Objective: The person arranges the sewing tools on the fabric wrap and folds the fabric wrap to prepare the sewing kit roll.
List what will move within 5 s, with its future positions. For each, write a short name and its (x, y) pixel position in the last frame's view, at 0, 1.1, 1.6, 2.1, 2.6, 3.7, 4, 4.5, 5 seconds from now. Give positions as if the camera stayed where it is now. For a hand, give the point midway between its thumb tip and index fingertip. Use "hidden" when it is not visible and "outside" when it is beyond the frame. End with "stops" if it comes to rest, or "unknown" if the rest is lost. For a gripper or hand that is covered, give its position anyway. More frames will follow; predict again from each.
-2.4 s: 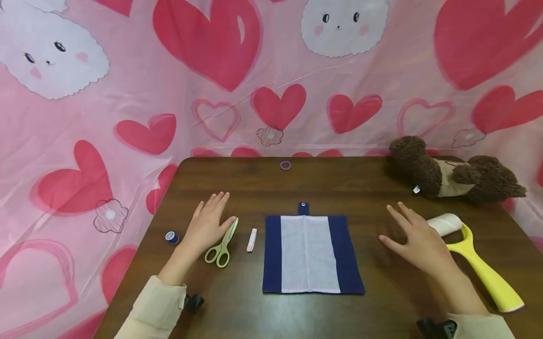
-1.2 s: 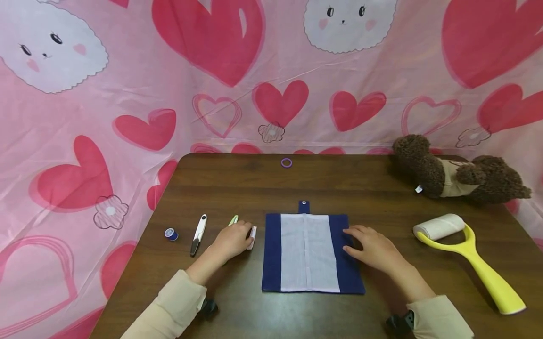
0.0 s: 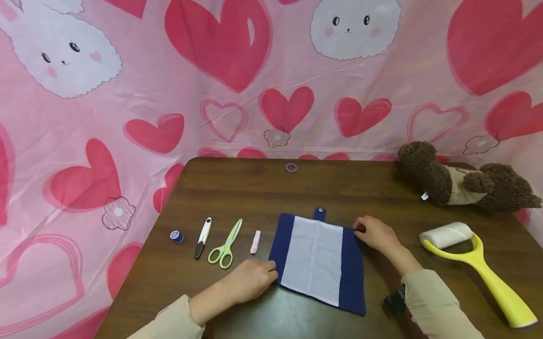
pink folded measuring tape: (255, 242) (255, 242) (255, 242) (255, 242) (256, 241) (262, 228) (289, 227) (324, 231) (328, 238)
left hand: (271, 282) (280, 221) (281, 219) (260, 233) (257, 240) (260, 234) (292, 229) (326, 231) (331, 241)
right hand: (357, 235) (368, 298) (368, 292) (357, 234) (342, 216) stops

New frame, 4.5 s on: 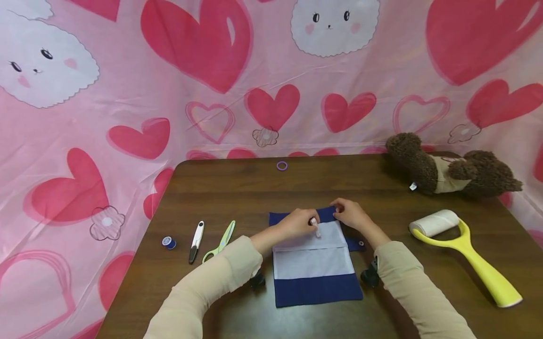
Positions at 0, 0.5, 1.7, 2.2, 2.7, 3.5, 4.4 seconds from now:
pink folded measuring tape: (316, 228) (320, 234) (324, 244) (324, 250) stops
green scissors: (222, 245) (222, 245) (222, 245) (222, 245) (222, 245) (222, 245) (211, 252)
left hand: (318, 228) (323, 236) (327, 241) (326, 241) (326, 241) (239, 225) (215, 262)

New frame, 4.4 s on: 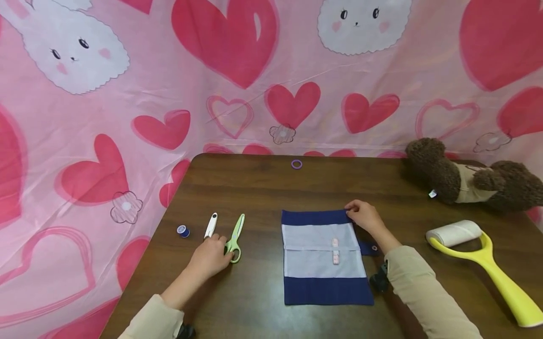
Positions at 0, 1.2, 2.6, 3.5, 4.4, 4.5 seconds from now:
green scissors: (233, 241) (234, 221) (313, 212) (326, 237) (325, 247) (325, 247)
left hand: (227, 254) (226, 229) (313, 196) (324, 220) (321, 225) (320, 226)

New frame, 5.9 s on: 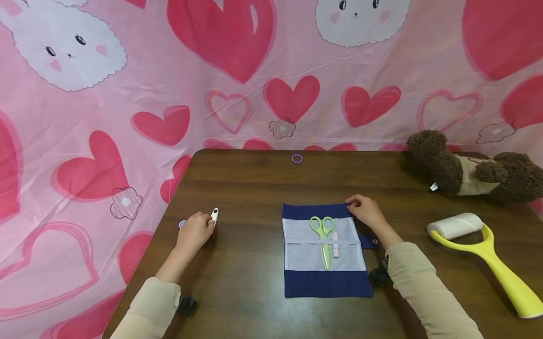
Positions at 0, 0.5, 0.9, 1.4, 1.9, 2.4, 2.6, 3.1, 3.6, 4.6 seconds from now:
white and black thread snips: (213, 219) (210, 224) (214, 216) (257, 203) (291, 203) (303, 215) (306, 218) (306, 218) (308, 230) (311, 249)
left hand: (211, 224) (206, 237) (207, 228) (251, 200) (284, 190) (303, 198) (303, 200) (304, 201) (307, 213) (309, 228)

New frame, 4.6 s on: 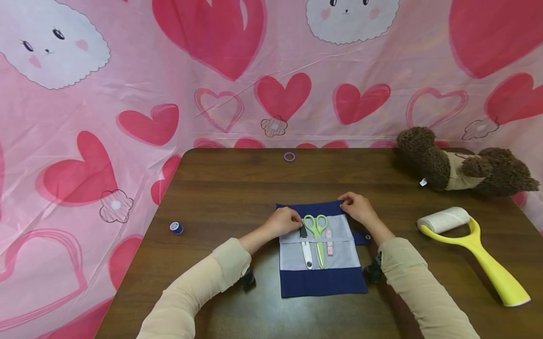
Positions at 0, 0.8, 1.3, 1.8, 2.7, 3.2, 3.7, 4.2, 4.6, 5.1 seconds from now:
blue thread spool: (176, 228) (176, 228) (176, 229) (190, 217) (283, 224) (288, 233) (289, 235) (289, 235) (288, 239) (287, 239)
left hand: (303, 226) (216, 209) (176, 232) (188, 217) (285, 226) (289, 235) (290, 234) (293, 241) stops

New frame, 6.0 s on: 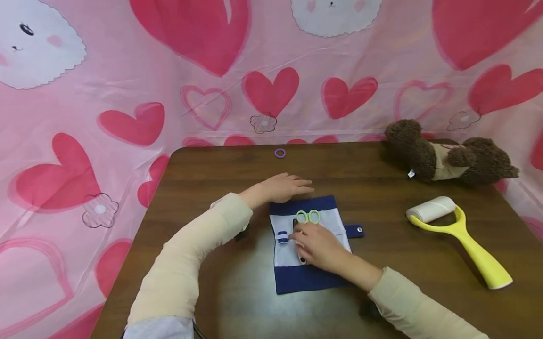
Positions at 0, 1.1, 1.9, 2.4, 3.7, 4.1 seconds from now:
navy and white fabric wrap: (311, 243) (318, 239) (302, 234) (302, 232) (303, 223) (303, 224)
left hand: (304, 193) (310, 196) (263, 217) (270, 263) (266, 237) (270, 237)
right hand: (293, 244) (304, 309) (344, 275) (347, 267) (341, 237) (340, 241)

